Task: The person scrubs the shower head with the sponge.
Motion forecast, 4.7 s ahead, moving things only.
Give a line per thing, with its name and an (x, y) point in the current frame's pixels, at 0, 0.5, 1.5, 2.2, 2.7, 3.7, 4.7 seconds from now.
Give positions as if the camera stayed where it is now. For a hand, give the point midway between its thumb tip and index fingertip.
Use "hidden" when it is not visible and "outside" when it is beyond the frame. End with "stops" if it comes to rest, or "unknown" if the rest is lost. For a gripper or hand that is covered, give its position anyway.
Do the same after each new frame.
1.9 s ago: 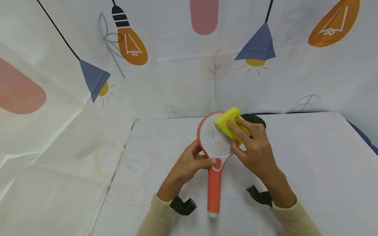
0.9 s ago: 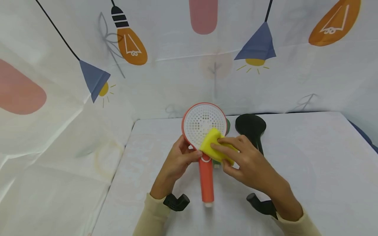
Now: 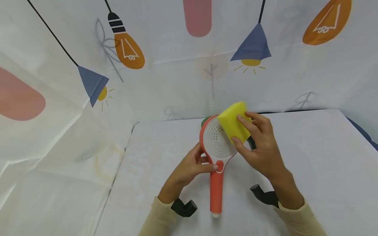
orange shower head: (218, 155) (217, 155) (210, 149) (209, 149) (215, 155) (213, 156) (203, 147)
yellow sponge: (236, 123) (227, 127) (216, 149) (238, 140) (234, 124) (222, 127) (212, 148)
left hand: (218, 154) (218, 156) (208, 148) (207, 148) (214, 154) (213, 156) (200, 146)
right hand: (239, 129) (228, 135) (221, 158) (243, 144) (237, 131) (219, 136) (216, 159)

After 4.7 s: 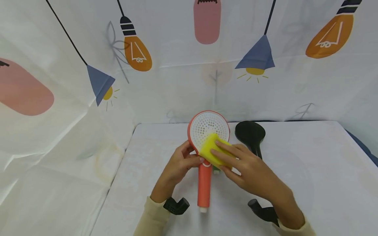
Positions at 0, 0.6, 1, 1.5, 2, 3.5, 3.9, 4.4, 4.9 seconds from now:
orange shower head: (207, 150) (217, 158) (218, 159) (216, 157) (212, 149) (207, 141) (203, 140) (193, 135) (198, 142)
yellow sponge: (216, 151) (232, 133) (221, 138) (218, 146) (224, 162) (208, 151) (210, 164) (212, 203) (227, 145)
left hand: (204, 150) (217, 158) (219, 159) (216, 155) (210, 150) (201, 142) (195, 137) (186, 136) (194, 143)
right hand: (219, 163) (234, 143) (220, 148) (219, 156) (228, 172) (210, 166) (212, 179) (222, 217) (233, 153)

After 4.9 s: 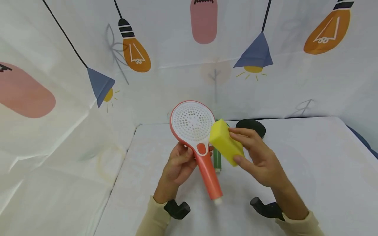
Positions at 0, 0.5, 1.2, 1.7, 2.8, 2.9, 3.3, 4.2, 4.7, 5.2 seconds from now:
orange shower head: (198, 140) (199, 140) (185, 133) (193, 137) (196, 135) (195, 135) (192, 136) (195, 137) (203, 144) (208, 150)
yellow sponge: (226, 142) (213, 143) (225, 198) (218, 148) (204, 149) (202, 152) (203, 166) (220, 209) (225, 140) (216, 140)
left hand: (194, 142) (197, 140) (179, 133) (189, 134) (189, 138) (187, 136) (182, 136) (188, 135) (194, 138) (198, 138)
right hand: (232, 151) (215, 155) (230, 206) (224, 160) (207, 160) (205, 163) (207, 177) (225, 217) (229, 152) (216, 152)

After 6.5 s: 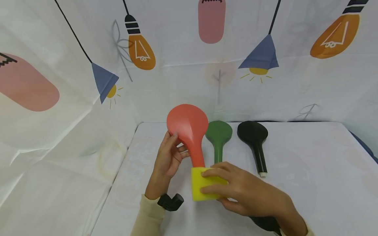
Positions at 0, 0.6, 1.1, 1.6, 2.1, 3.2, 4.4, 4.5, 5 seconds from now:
orange shower head: (191, 139) (206, 144) (207, 146) (195, 140) (192, 140) (189, 138) (183, 141) stops
yellow sponge: (209, 184) (213, 163) (209, 167) (205, 179) (218, 179) (209, 190) (239, 189) stops
left hand: (178, 130) (194, 136) (196, 137) (184, 132) (181, 132) (176, 131) (173, 134) (172, 135) (172, 137)
right hand: (212, 200) (214, 182) (209, 182) (210, 194) (223, 189) (212, 206) (243, 198) stops

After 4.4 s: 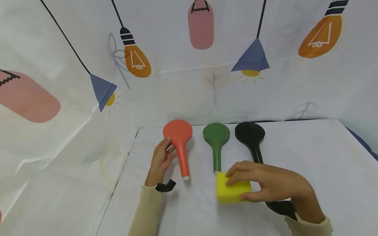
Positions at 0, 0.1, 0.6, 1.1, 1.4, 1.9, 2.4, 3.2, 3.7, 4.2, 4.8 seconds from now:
green shower head: (216, 143) (216, 143) (216, 143) (216, 143) (216, 143) (216, 143) (216, 143) (216, 143) (215, 143) (219, 146) (195, 147)
yellow sponge: (233, 187) (233, 187) (233, 187) (231, 189) (233, 189) (235, 185) (237, 180) (237, 178) (238, 179) (239, 178) (230, 149)
left hand: (170, 138) (170, 138) (170, 141) (171, 142) (170, 143) (169, 142) (166, 139) (209, 146) (218, 144) (216, 143) (212, 148)
right hand: (237, 196) (237, 196) (237, 197) (236, 199) (237, 199) (239, 195) (242, 190) (242, 188) (242, 188) (243, 185) (232, 163)

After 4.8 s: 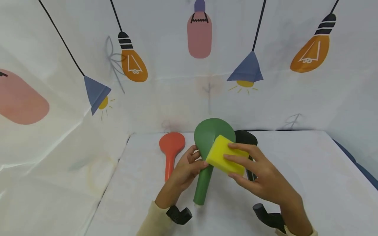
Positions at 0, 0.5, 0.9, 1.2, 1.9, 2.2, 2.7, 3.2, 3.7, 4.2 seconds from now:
green shower head: (210, 153) (204, 148) (204, 149) (208, 153) (221, 162) (225, 164) (214, 159) (215, 154) stops
yellow sponge: (227, 156) (212, 160) (215, 152) (222, 146) (248, 133) (257, 131) (243, 137) (205, 162) (207, 157) (211, 154)
left hand: (207, 155) (202, 158) (203, 158) (206, 160) (213, 171) (215, 172) (209, 162) (208, 161) (208, 162) (210, 163)
right hand: (229, 170) (213, 175) (215, 164) (223, 157) (248, 138) (259, 135) (247, 142) (206, 175) (207, 171) (211, 166)

